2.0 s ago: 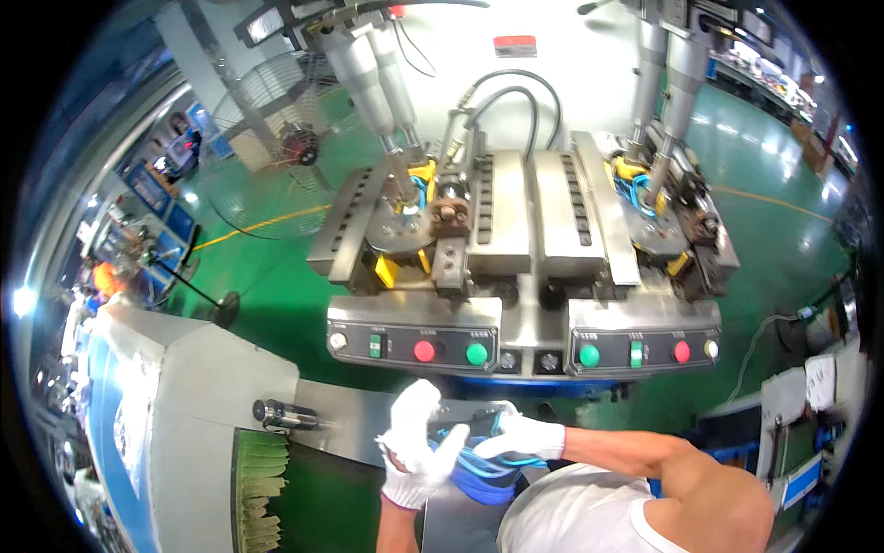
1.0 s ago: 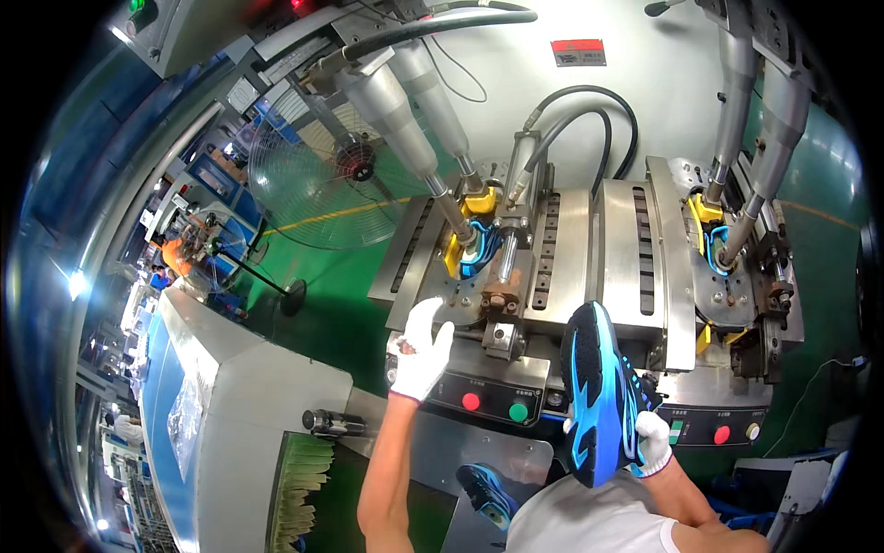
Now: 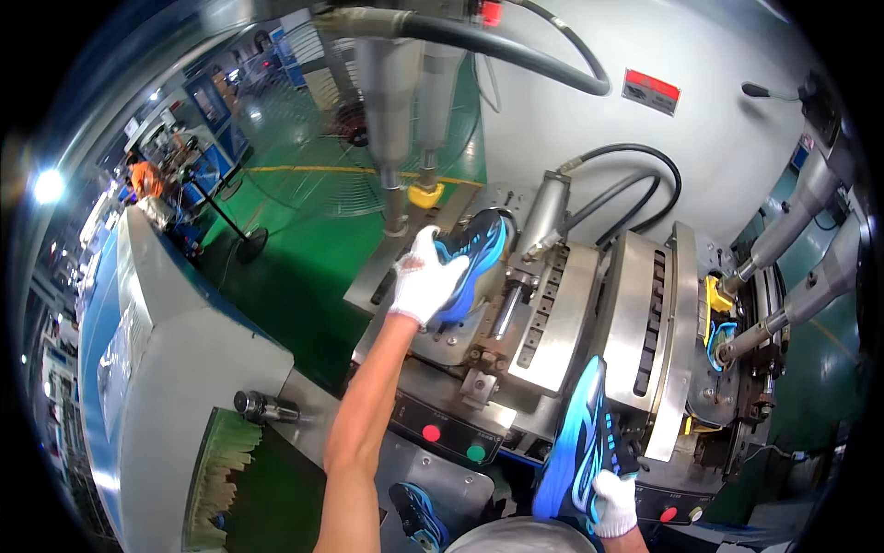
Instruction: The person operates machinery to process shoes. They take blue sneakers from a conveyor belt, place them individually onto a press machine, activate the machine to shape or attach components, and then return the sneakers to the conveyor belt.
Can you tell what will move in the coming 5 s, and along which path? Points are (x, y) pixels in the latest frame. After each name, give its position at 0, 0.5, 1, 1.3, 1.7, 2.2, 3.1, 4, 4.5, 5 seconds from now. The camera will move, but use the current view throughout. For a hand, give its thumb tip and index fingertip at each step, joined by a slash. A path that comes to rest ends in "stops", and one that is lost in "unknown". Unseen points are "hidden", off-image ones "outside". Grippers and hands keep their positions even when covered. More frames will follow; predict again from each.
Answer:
blue and black sneaker: (586, 453) (477, 269) (507, 255) (491, 264) (455, 284) (455, 284) hidden hidden hidden hidden
blue and black sneaker: (467, 263) (345, 492) (391, 531) (386, 534) (382, 540) (380, 524) hidden hidden hidden hidden
left hand: (463, 263)/(432, 233) (361, 508)/(327, 491) (415, 546)/(389, 542) (419, 551)/outside (408, 552)/(395, 547) (403, 542)/(390, 533) unknown
right hand: (594, 475)/(600, 431) (478, 257)/(481, 255) (500, 241)/(503, 238) (447, 378)/(453, 324) (475, 490)/(478, 448) (438, 531)/(450, 522) unknown

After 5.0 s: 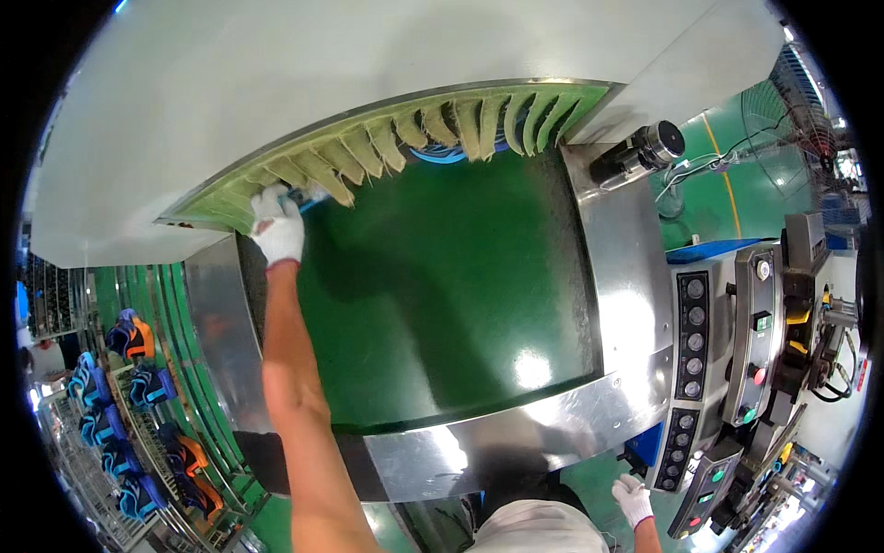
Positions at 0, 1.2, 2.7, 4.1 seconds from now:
blue and black sneaker: (785, 473) (785, 473) (754, 455) (633, 402)
blue and black sneaker: (304, 199) (694, 540) outside (789, 471)
left hand: (289, 202)/(284, 192) (757, 478)/(767, 462) (762, 448)/(766, 445) (627, 402)/(637, 382)
right hand: (615, 491)/(623, 478) (678, 548)/(680, 540) outside/(674, 550) (722, 458)/(747, 451)

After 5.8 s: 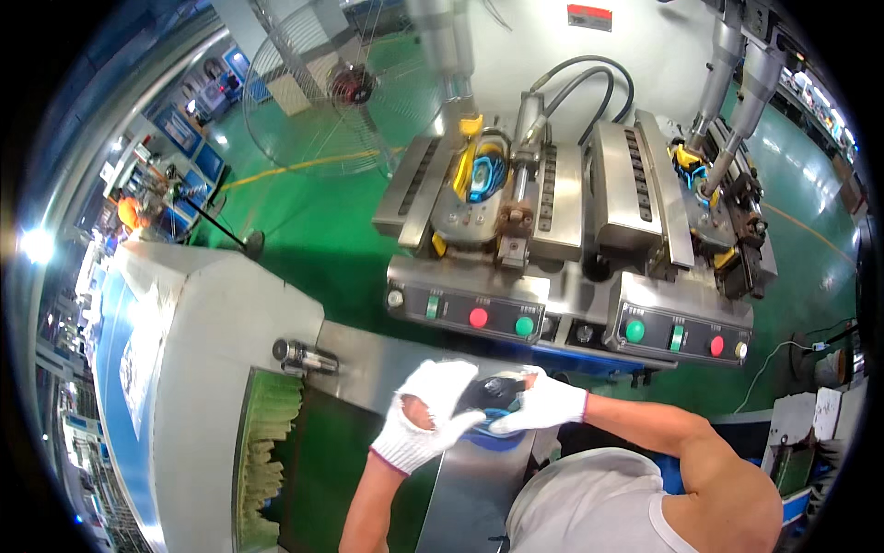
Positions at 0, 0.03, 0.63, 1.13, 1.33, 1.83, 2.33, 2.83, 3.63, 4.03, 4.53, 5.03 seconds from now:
blue and black sneaker: (485, 176) (485, 176) (485, 170) (445, 202) (401, 343) (444, 465) (447, 480) (427, 496) (625, 443) (796, 480) hidden hidden
blue and black sneaker: hidden hidden (481, 423) (481, 423) (481, 423) (481, 423) (481, 423) (479, 418) (667, 458) hidden hidden hidden
blue and black sneaker: (495, 411) (498, 403) (654, 282) (555, 212) (463, 177) (501, 178) (473, 174) stops
left hand: (477, 412)/(468, 375) (481, 392)/(471, 349) (489, 184)/(466, 173) (438, 243)/(403, 220) (409, 376)/(372, 366) (466, 478)/(443, 485) (483, 478)/(461, 490) (454, 494)/(440, 496) (591, 461)/(582, 450) (765, 477)/(772, 445) (786, 493)/(800, 468) (547, 437)/(547, 424)
right hand: (500, 429)/(489, 392) (510, 416)/(500, 380) (670, 317)/(645, 282) (571, 243)/(565, 234) (471, 171)/(471, 167) (493, 173)/(497, 175) (474, 248)/(472, 208) (503, 413)/(507, 379) (641, 467)/(633, 487) (745, 548)/outside unknown

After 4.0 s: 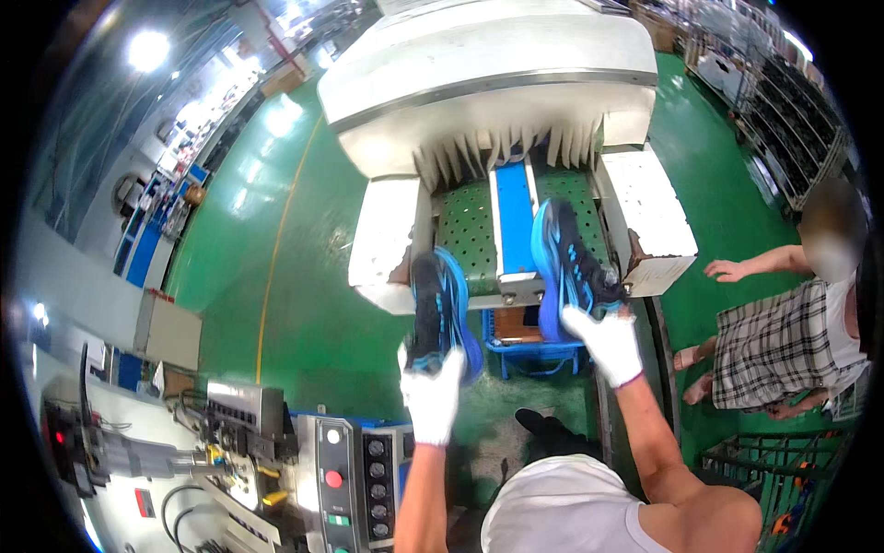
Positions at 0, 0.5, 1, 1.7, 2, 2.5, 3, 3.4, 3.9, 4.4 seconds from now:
blue and black sneaker: (442, 318) (490, 203) (490, 203) (490, 203) (490, 203) (490, 203) hidden hidden hidden hidden
blue and black sneaker: (573, 270) (606, 190) (606, 190) (606, 190) (606, 190) (606, 190) (606, 190) hidden hidden hidden
left hand: (455, 355)/(421, 347) (490, 256)/(458, 234) (476, 541)/(468, 535) (503, 543)/(494, 537) (509, 548)/(500, 543) (509, 531)/(500, 525) outside outside outside outside
right hand: (567, 316)/(579, 293) (567, 206)/(596, 183) (606, 486)/(616, 487) (634, 503)/(636, 508) (643, 498)/(643, 508) (635, 480)/(637, 479) (560, 407)/(562, 409) (483, 421)/(483, 418) (499, 416)/(489, 406) (478, 529)/(472, 517)

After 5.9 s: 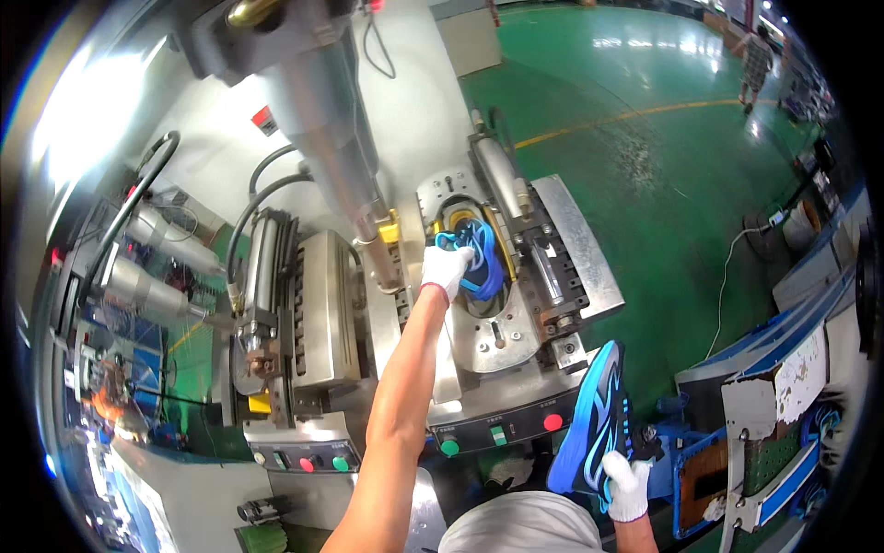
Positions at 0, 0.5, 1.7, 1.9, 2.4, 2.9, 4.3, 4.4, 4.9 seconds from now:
blue and black sneaker: (477, 259) (407, 497) (402, 531) stops
blue and black sneaker: (264, 333) (264, 333) (264, 333) (264, 333) hidden hidden (281, 332) (289, 319) (237, 386)
blue and black sneaker: (597, 426) (480, 256) (493, 228) stops
blue and black sneaker: hidden hidden hidden hidden hidden hidden (365, 455) (362, 445) (318, 402)
left hand: (473, 247)/(466, 254) (408, 526)/(391, 490) (426, 542)/(404, 524) (348, 552)/(340, 548) (283, 546)/(280, 547) (295, 541)/(290, 545) (285, 338)/(268, 325) (303, 326)/(282, 319) (250, 403)/(229, 391)
right hand: (606, 459)/(618, 435) (472, 247)/(488, 236) (483, 426)/(454, 389) (514, 427)/(479, 396) (640, 478)/(651, 454) (566, 484)/(574, 464) (413, 486)/(398, 441) (403, 478)/(400, 422) (351, 418)/(357, 404)

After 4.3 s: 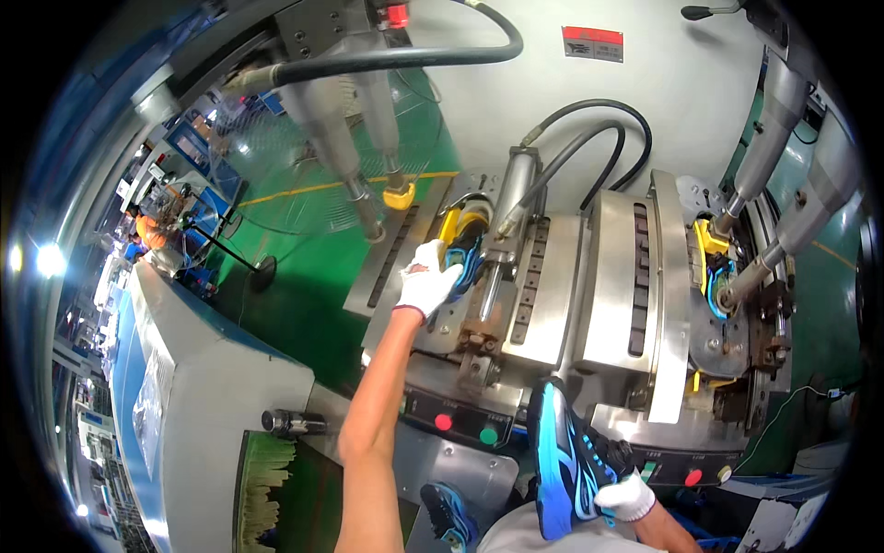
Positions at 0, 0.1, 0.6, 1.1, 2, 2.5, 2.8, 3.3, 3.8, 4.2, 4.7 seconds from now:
blue and black sneaker: (450, 516) (450, 516) (450, 516) (450, 516) (450, 516) (458, 505) (471, 517) outside hidden hidden hidden
blue and black sneaker: (461, 260) (465, 249) (400, 303) (381, 526) (420, 520) (410, 531) (428, 517) outside hidden hidden hidden
blue and black sneaker: (573, 459) (590, 450) (534, 378) (474, 260) (446, 274) (446, 274) (446, 274) hidden hidden hidden hidden
left hand: (458, 268)/(438, 242) (473, 262)/(446, 242) (399, 330)/(367, 300) (397, 538)/(372, 536) (447, 522)/(430, 524) (426, 536)/(412, 533) (443, 535)/(424, 523) outside/(620, 551) unknown
right hand: (593, 500)/(576, 446) (610, 493)/(595, 428) (550, 407)/(549, 390) (466, 253)/(474, 249) (502, 424)/(488, 378) (472, 501)/(484, 488) (485, 517)/(497, 493) outside unknown

